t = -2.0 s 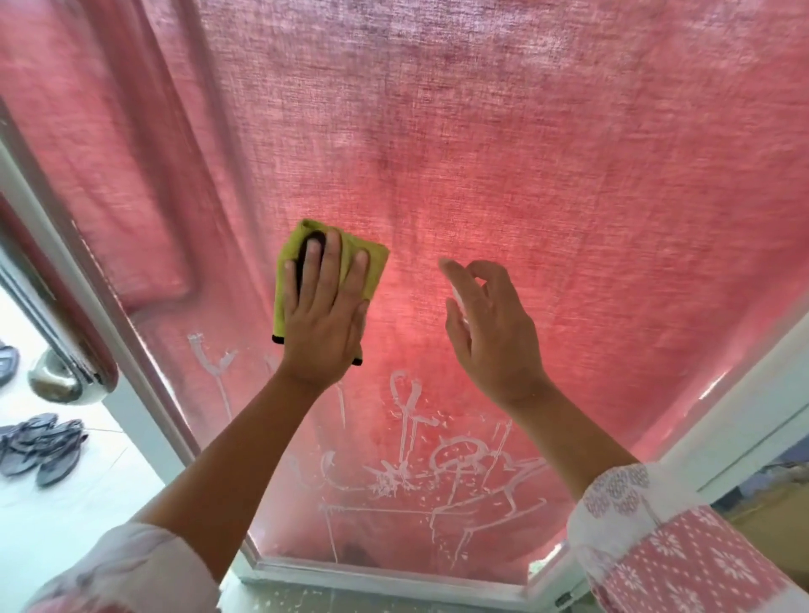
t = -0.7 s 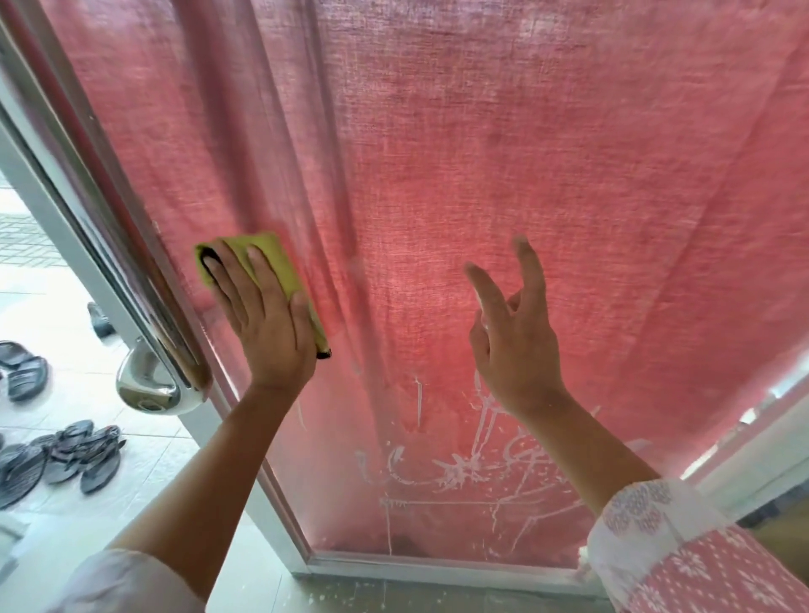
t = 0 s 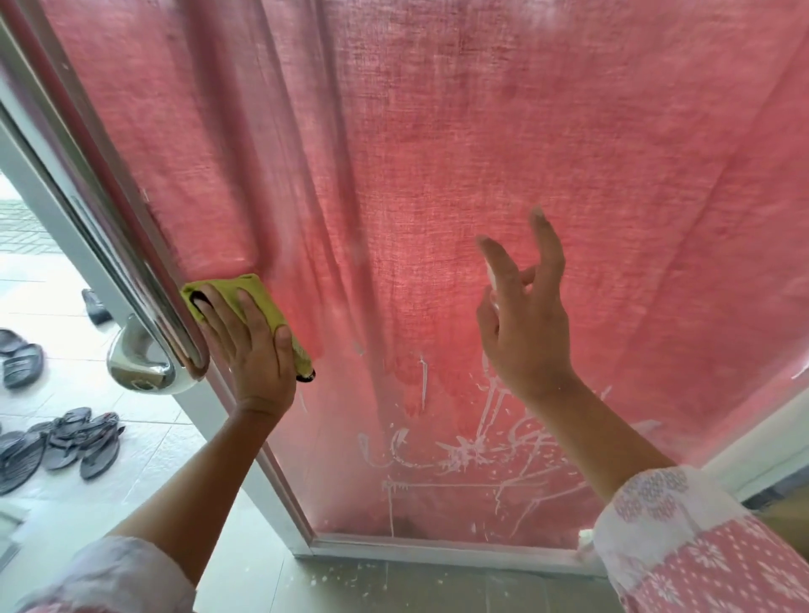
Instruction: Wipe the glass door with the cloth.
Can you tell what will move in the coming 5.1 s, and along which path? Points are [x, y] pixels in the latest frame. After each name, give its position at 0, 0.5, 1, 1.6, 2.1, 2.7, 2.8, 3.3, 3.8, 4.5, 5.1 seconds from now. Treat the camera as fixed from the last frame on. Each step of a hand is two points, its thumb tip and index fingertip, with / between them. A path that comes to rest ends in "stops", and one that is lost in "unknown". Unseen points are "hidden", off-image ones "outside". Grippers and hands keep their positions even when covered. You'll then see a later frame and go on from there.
yellow-green cloth with black trim: [247, 325] [240, 354] [244, 359] [273, 394] [267, 382] [260, 388] [279, 389] [315, 383] [315, 376] [330, 392] [355, 411]
small clear spray bottle: [493, 283] [386, 344] [381, 377] hidden hidden hidden hidden [452, 404] [481, 403] [482, 403] [502, 418]
left hand: [282, 319]/[238, 283] [258, 350]/[240, 313] [252, 356]/[226, 316] [295, 384]/[272, 353] [287, 374]/[258, 349] [269, 376]/[230, 356] [291, 378]/[258, 358] [345, 372]/[326, 347] [339, 363]/[322, 340] [358, 384]/[343, 357] [385, 405]/[374, 379]
right hand: [496, 286]/[482, 235] [381, 350]/[370, 304] [378, 375]/[365, 339] [430, 369]/[407, 336] [436, 389]/[420, 370] [430, 416]/[431, 386] [430, 417]/[431, 388] [438, 418]/[459, 383] [454, 417]/[492, 378] [454, 416]/[490, 378] [473, 421]/[500, 416]

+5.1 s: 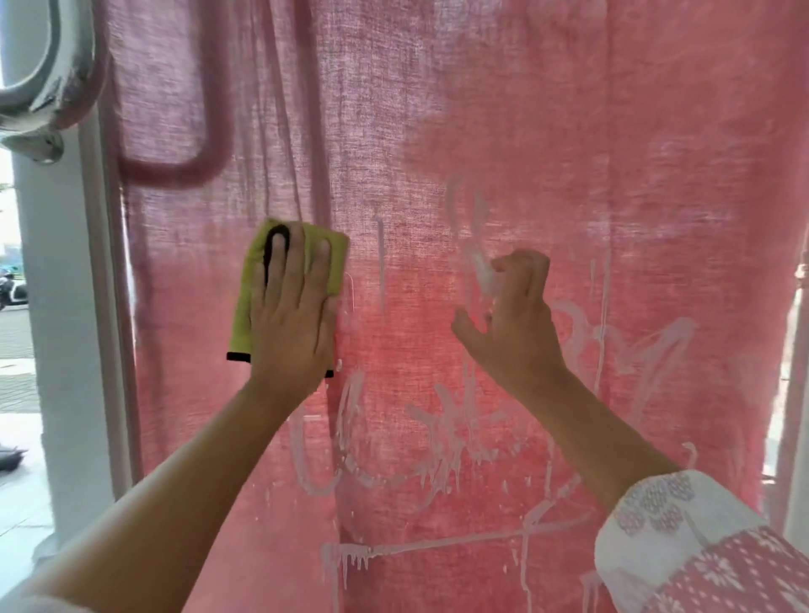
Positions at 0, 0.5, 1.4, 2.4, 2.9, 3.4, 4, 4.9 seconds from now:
yellow-green cloth with black trim: [288, 294] [267, 238] [284, 331] [174, 370] [206, 396] [226, 390] [182, 405] [281, 409]
small clear spray bottle: [485, 278] [518, 276] [514, 280] [423, 332] [425, 334] [424, 335] [387, 384] [424, 369]
left hand: [330, 290]/[317, 237] [303, 225]/[281, 173] [317, 345]/[339, 303] [202, 363]/[171, 319] [230, 381]/[204, 337] [254, 385]/[245, 336] [207, 394]/[198, 343] [316, 407]/[309, 359]
right hand: [451, 305]/[482, 269] [501, 289]/[519, 255] [504, 295]/[515, 275] [425, 351]/[425, 317] [425, 357]/[423, 321] [426, 358]/[419, 314] [379, 400]/[372, 344] [422, 385]/[408, 331]

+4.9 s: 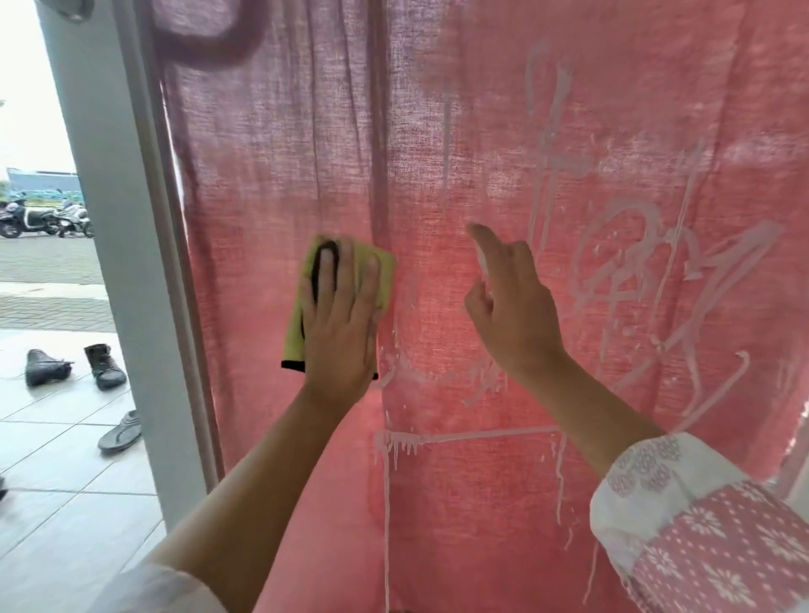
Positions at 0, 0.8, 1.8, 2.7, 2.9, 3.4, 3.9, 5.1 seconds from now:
yellow-green cloth with black trim: [339, 305] [378, 320] [382, 130] [482, 141] [424, 108] [431, 174] [452, 111] [580, 142]
small clear spray bottle: [484, 268] [538, 238] [605, 194] [619, 193] [662, 124] [627, 154] [738, 189] [796, 188]
left hand: [372, 304]/[366, 256] [409, 327]/[419, 281] [419, 118]/[409, 48] [528, 148]/[547, 89] [462, 97]/[458, 25] [464, 171]/[450, 111] [481, 91]/[467, 15] [612, 135]/[623, 70]
right hand: [480, 285]/[470, 228] [535, 257]/[531, 193] [605, 220]/[595, 156] [615, 212]/[610, 148] [643, 145]/[673, 54] [613, 170]/[624, 106] [719, 204]/[737, 130] [782, 207]/[789, 150]

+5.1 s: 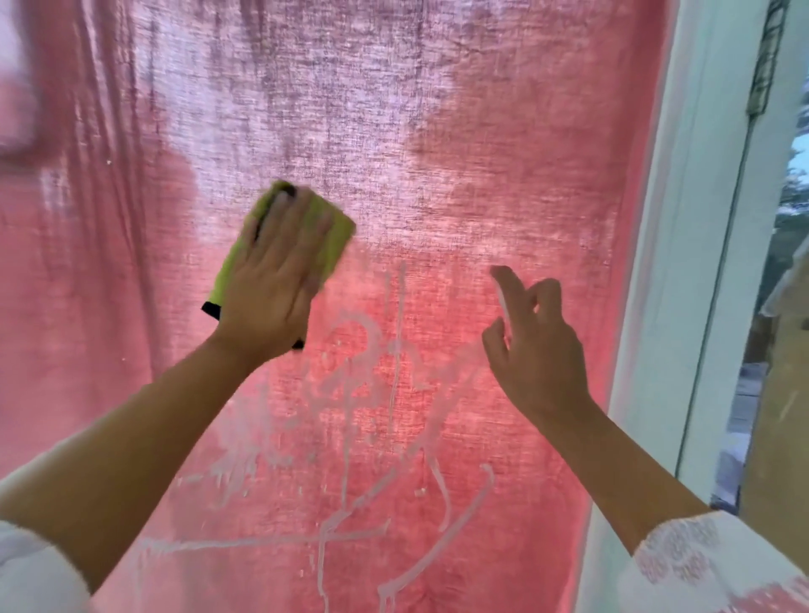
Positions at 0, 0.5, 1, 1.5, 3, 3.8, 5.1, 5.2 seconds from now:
yellow-green cloth with black trim: [281, 262] [325, 275] [354, 312] [307, 297] [461, 318] [523, 370] [495, 454] [489, 438]
small clear spray bottle: [503, 310] [509, 312] [518, 302] [494, 327] [639, 374] [645, 449] [619, 504] [615, 500]
left hand: [316, 256]/[320, 203] [362, 284]/[381, 235] [388, 324]/[413, 283] [341, 299]/[347, 246] [488, 323]/[530, 295] [540, 375]/[590, 349] [495, 459]/[556, 450] [497, 447]/[550, 428]
right hand: [496, 326]/[492, 276] [501, 323]/[493, 278] [504, 314]/[505, 247] [485, 341]/[479, 289] [633, 386]/[634, 329] [617, 438]/[648, 394] [603, 491]/[610, 453] [603, 492]/[611, 453]

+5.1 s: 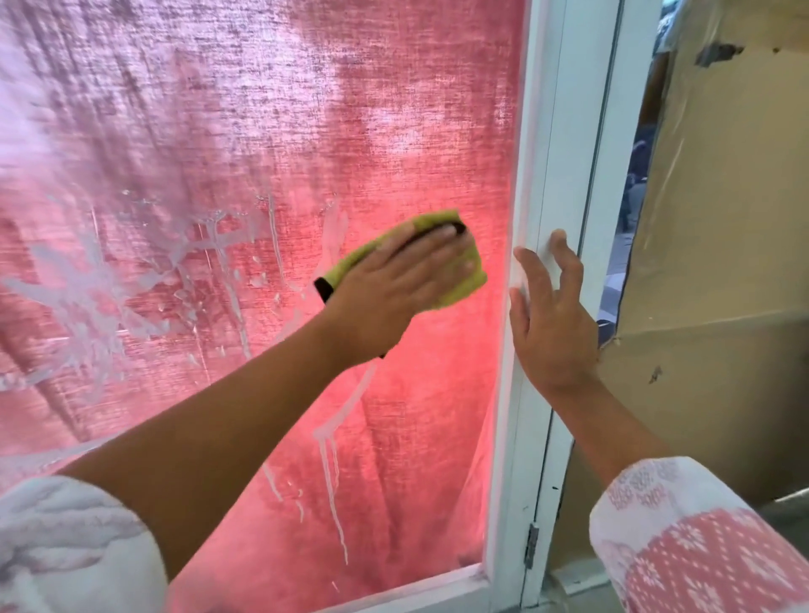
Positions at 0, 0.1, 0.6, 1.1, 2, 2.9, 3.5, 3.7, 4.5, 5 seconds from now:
yellow-green cloth with black trim: [404, 272] [395, 254] [373, 297] [377, 362] [317, 275] [177, 205] [300, 288] [322, 198] [383, 280] [415, 390]
small clear spray bottle: [528, 291] [525, 289] [503, 288] [483, 287] [477, 270] [421, 215] [452, 263] [492, 261] [507, 283] [511, 341]
left hand: [406, 277]/[465, 251] [405, 264]/[456, 226] [373, 285]/[413, 248] [398, 370]/[431, 341] [329, 282]/[352, 227] [202, 191]/[136, 126] [309, 283]/[350, 246] [348, 202]/[336, 130] [383, 283]/[427, 237] [430, 393]/[471, 369]
right hand: [513, 285]/[517, 244] [514, 286]/[518, 245] [517, 292]/[514, 244] [478, 294]/[476, 255] [461, 273]/[468, 225] [407, 219]/[412, 165] [439, 263]/[439, 215] [486, 258]/[484, 212] [497, 280]/[499, 239] [502, 333]/[510, 298]

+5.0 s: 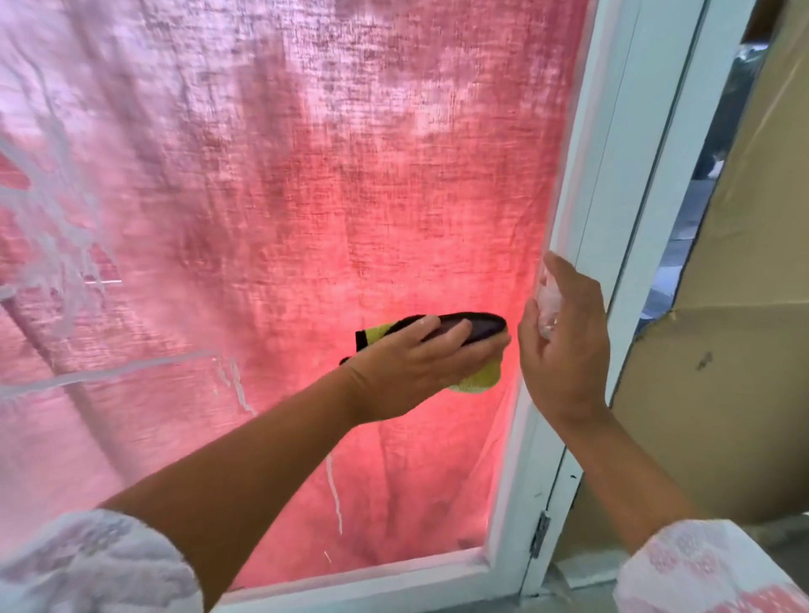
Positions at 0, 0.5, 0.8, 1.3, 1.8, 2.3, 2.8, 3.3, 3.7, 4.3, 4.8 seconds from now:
yellow-green cloth with black trim: [430, 354] [447, 366] [408, 404] [369, 365] [388, 354] [416, 449] [442, 484] [430, 490] [421, 536] [437, 548] [421, 550]
small clear spray bottle: [549, 303] [547, 407] [526, 427] [512, 446] [504, 441] [527, 469] [524, 478] [523, 497] [520, 501] [515, 507] [510, 514]
left hand: [448, 357]/[497, 335] [448, 371]/[501, 343] [415, 407]/[467, 387] [396, 372]/[410, 326] [385, 371]/[425, 318] [422, 448]/[471, 431] [451, 495]/[499, 480] [441, 499]/[485, 481] [426, 539]/[470, 528] [444, 558]/[488, 549] [431, 564]/[473, 552]
right hand: [538, 295]/[553, 251] [531, 397]/[549, 356] [515, 424]/[521, 380] [496, 446]/[503, 402] [487, 438]/[514, 400] [515, 467]/[529, 429] [513, 473]/[525, 441] [514, 494]/[526, 461] [513, 496]/[525, 465] [508, 503]/[524, 471] [499, 510]/[520, 473]

